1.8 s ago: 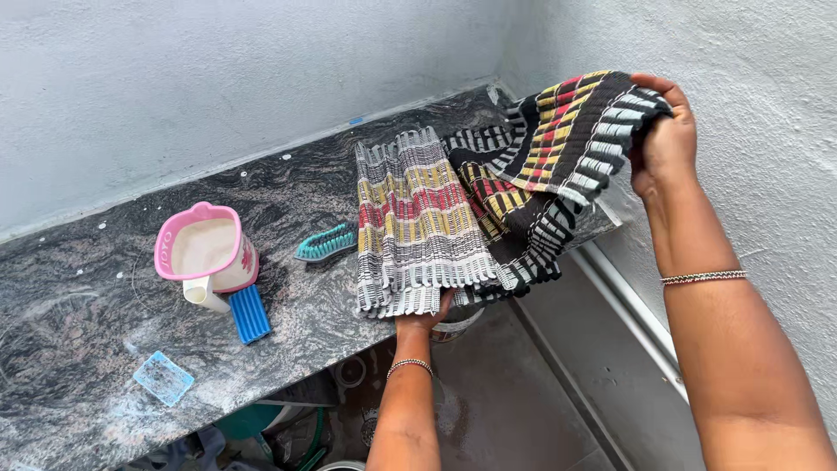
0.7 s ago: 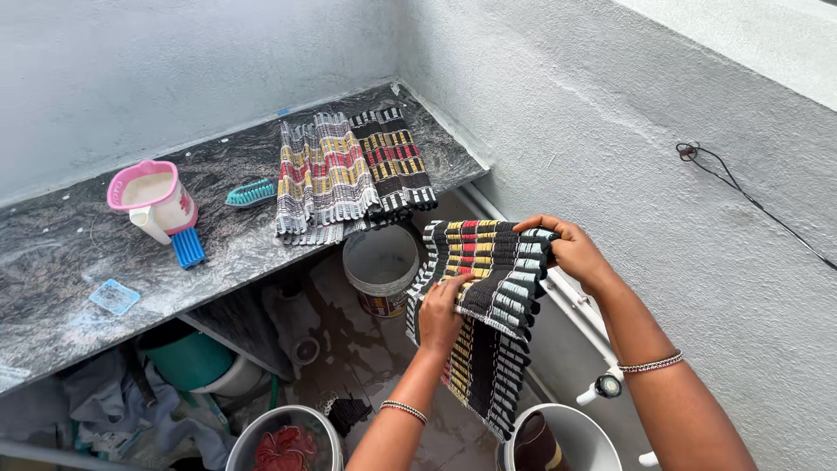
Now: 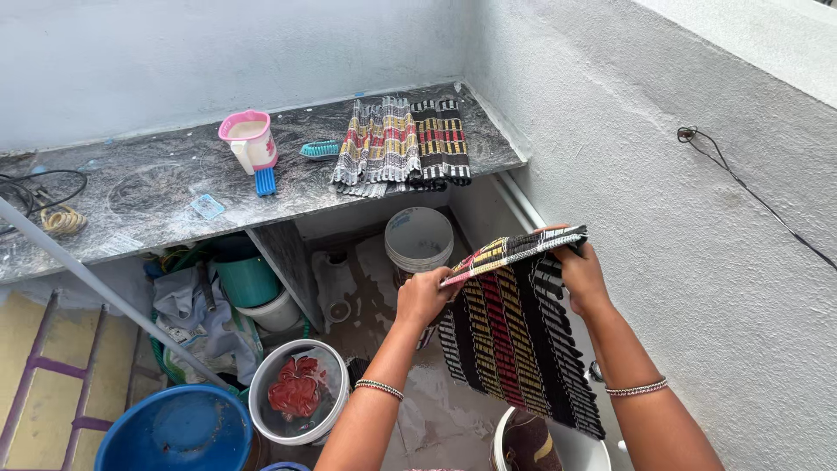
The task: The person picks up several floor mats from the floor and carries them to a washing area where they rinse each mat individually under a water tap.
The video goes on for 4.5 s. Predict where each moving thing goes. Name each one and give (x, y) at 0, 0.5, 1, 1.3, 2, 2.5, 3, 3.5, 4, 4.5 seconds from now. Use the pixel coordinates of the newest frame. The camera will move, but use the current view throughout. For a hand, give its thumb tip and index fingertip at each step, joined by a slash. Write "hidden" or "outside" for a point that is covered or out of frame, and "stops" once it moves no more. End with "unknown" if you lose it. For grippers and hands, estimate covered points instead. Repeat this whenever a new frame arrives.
black woven mat with red and yellow stripes: (513, 321) (426, 311) (405, 333) (396, 311) (339, 367) (602, 263) (415, 317) (411, 278) (513, 283) (321, 376)
left hand: (459, 281)/(453, 271) (398, 257)/(416, 259) (381, 299)/(368, 282) (402, 336)/(417, 311) (274, 361)/(304, 360) (432, 299)/(425, 293) (347, 335)/(375, 338) (374, 305)/(368, 303) (396, 312)/(395, 311) (283, 364)/(306, 362)
right hand: (551, 238)/(540, 235) (468, 302)/(461, 295) (396, 335)/(386, 324) (451, 297)/(415, 309) (338, 352)/(322, 343) (599, 292)/(607, 287) (413, 335)/(393, 313) (482, 281)/(490, 265) (527, 279)/(537, 266) (369, 355)/(347, 339)

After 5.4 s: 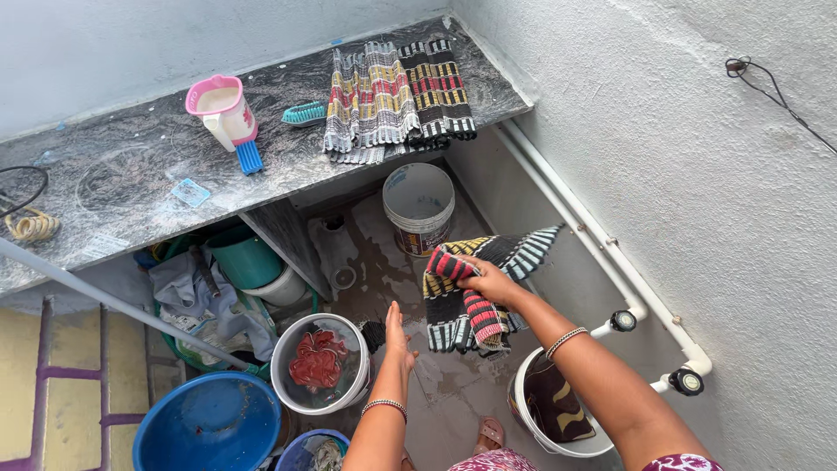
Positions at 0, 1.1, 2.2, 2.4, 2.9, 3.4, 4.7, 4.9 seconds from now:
black woven mat with red and yellow stripes: (473, 290) (547, 268) (399, 341) (397, 351) (422, 276) (570, 262) (533, 254) (441, 291)
left hand: (398, 303)/(397, 303) (461, 301)/(434, 262) (382, 304)/(405, 296) (348, 334)/(378, 322) (360, 305)/(363, 300) (416, 288)/(426, 284) (387, 299)/(389, 296) (361, 309)/(371, 303)
right hand: (463, 285)/(455, 260) (559, 256)/(546, 232) (430, 336)/(416, 295) (413, 337)/(388, 312) (496, 273)/(501, 232) (594, 262)/(619, 232) (556, 243)/(563, 211) (447, 278)/(427, 250)

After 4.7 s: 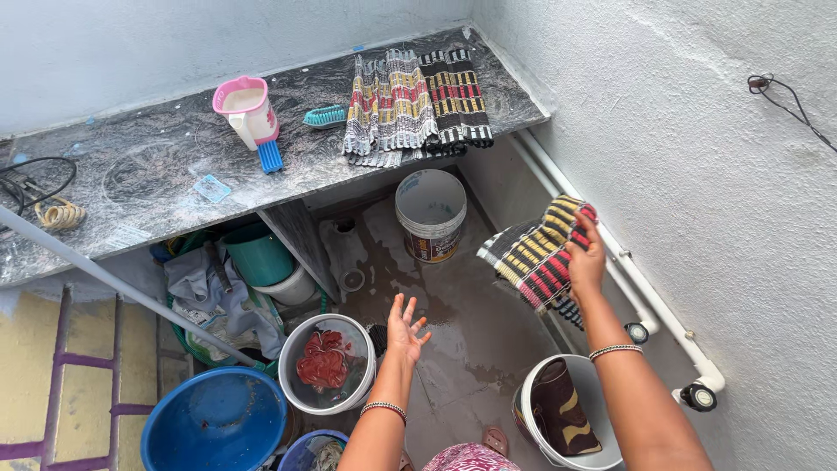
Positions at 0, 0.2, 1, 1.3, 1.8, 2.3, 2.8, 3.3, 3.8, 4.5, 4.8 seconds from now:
black woven mat with red and yellow stripes: (543, 255) (451, 287) (652, 248) (574, 279) (485, 266) (507, 231) (485, 252) (457, 238) (420, 238) (363, 222) (343, 284)
left hand: (396, 295)/(398, 292) (370, 304)/(379, 299) (436, 308)/(435, 303) (457, 302)/(441, 278) (459, 286)/(462, 251) (457, 249)/(450, 243) (461, 255)/(460, 272) (492, 277)/(468, 254) (425, 242)/(437, 236) (334, 250)/(344, 235) (258, 304)/(262, 280)
right hand: (566, 246)/(575, 214) (457, 274)/(438, 245) (705, 282)/(725, 271) (606, 257)/(611, 226) (548, 220)/(528, 212) (530, 245)/(510, 230) (517, 246)/(512, 245) (508, 257)/(475, 272) (450, 295)/(483, 254) (481, 282)/(484, 267) (475, 310)/(463, 293)

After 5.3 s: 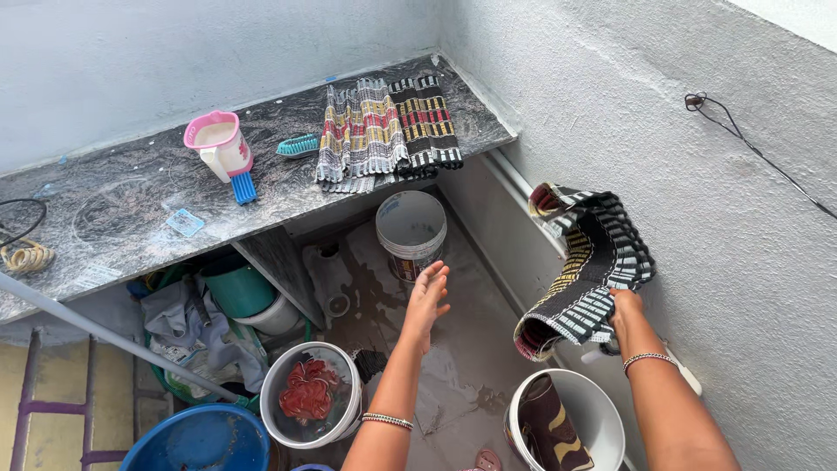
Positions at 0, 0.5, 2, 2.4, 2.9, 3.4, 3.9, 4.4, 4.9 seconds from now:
black woven mat with red and yellow stripes: (586, 268) (440, 320) (485, 295) (462, 341) (403, 306) (363, 414) (355, 364) (550, 259) (381, 381)
left hand: (439, 277)/(437, 264) (385, 333)/(388, 340) (460, 351)/(416, 300) (395, 307)/(370, 280) (372, 303)/(388, 298) (301, 376)/(330, 361) (332, 349)/(342, 338) (415, 321)/(419, 308) (320, 370)/(347, 364)
right hand: (598, 276)/(598, 272) (433, 321)/(418, 311) (523, 266)/(516, 268) (480, 283)/(468, 277) (396, 332)/(406, 283) (352, 382)/(320, 364) (417, 327)/(383, 301) (587, 277)/(605, 246) (388, 364)/(346, 368)

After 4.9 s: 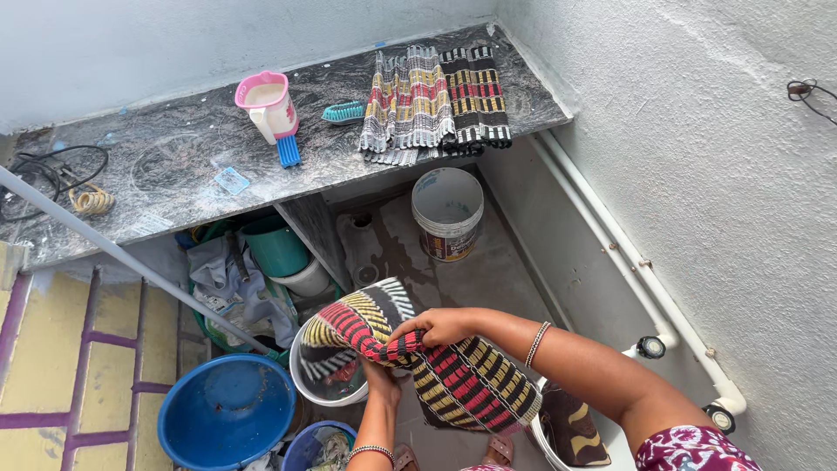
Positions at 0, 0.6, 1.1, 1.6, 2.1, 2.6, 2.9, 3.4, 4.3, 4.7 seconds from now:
black woven mat with red and yellow stripes: (418, 356) (651, 231) (497, 306) (467, 313) (597, 254) (455, 376) (483, 270) (597, 296) (469, 294) (383, 315)
left hand: (360, 339)/(384, 336) (416, 288)/(397, 284) (415, 295)/(416, 298) (388, 322)/(397, 319) (464, 284)/(461, 278) (399, 346)/(408, 343) (418, 322)/(416, 322) (508, 297)/(486, 277) (425, 280)/(435, 277) (369, 284)/(394, 277)
right hand: (430, 340)/(389, 339) (688, 273)/(702, 264) (488, 298)/(458, 284) (521, 278)/(501, 259) (639, 252)/(647, 222) (477, 362)/(441, 376) (566, 255)/(560, 228) (640, 269)/(627, 240) (430, 333)/(428, 271) (416, 310)/(388, 274)

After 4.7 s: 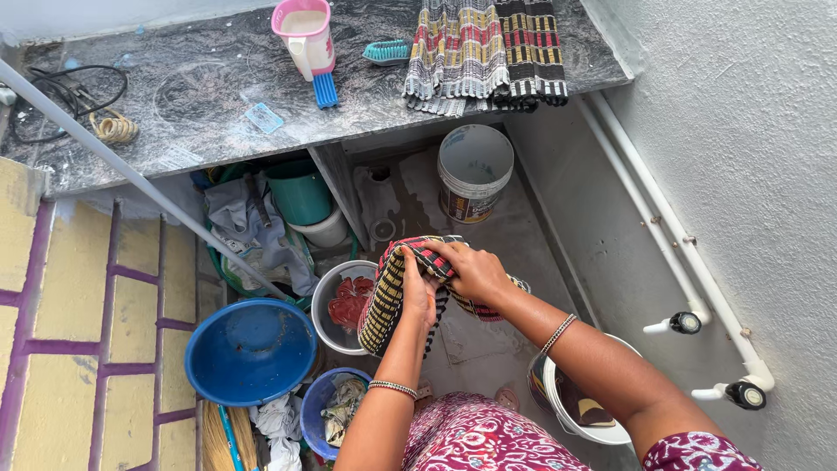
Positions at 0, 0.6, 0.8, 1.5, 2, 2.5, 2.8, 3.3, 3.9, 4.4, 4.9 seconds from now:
black woven mat with red and yellow stripes: (418, 281) (449, 256) (472, 281) (659, 214) (447, 299) (663, 225) (619, 256) (464, 293) (676, 281) (623, 331) (655, 362)
left hand: (405, 249)/(429, 243) (419, 262)/(454, 252) (410, 291)/(445, 278) (493, 246)/(496, 243) (388, 277)/(425, 271) (483, 245)/(482, 238) (480, 254)/(480, 251) (407, 274)/(435, 262) (550, 295)/(531, 270) (603, 347)/(585, 284) (633, 374)/(615, 334)
right hand: (454, 278)/(428, 239) (464, 270)/(442, 239) (469, 285)/(442, 266) (701, 222)/(738, 195) (460, 299)/(429, 291) (715, 276)/(725, 272) (664, 236)/(689, 217) (495, 268)/(476, 248) (730, 285)/(761, 275) (683, 331)/(702, 330) (697, 376)/(708, 385)

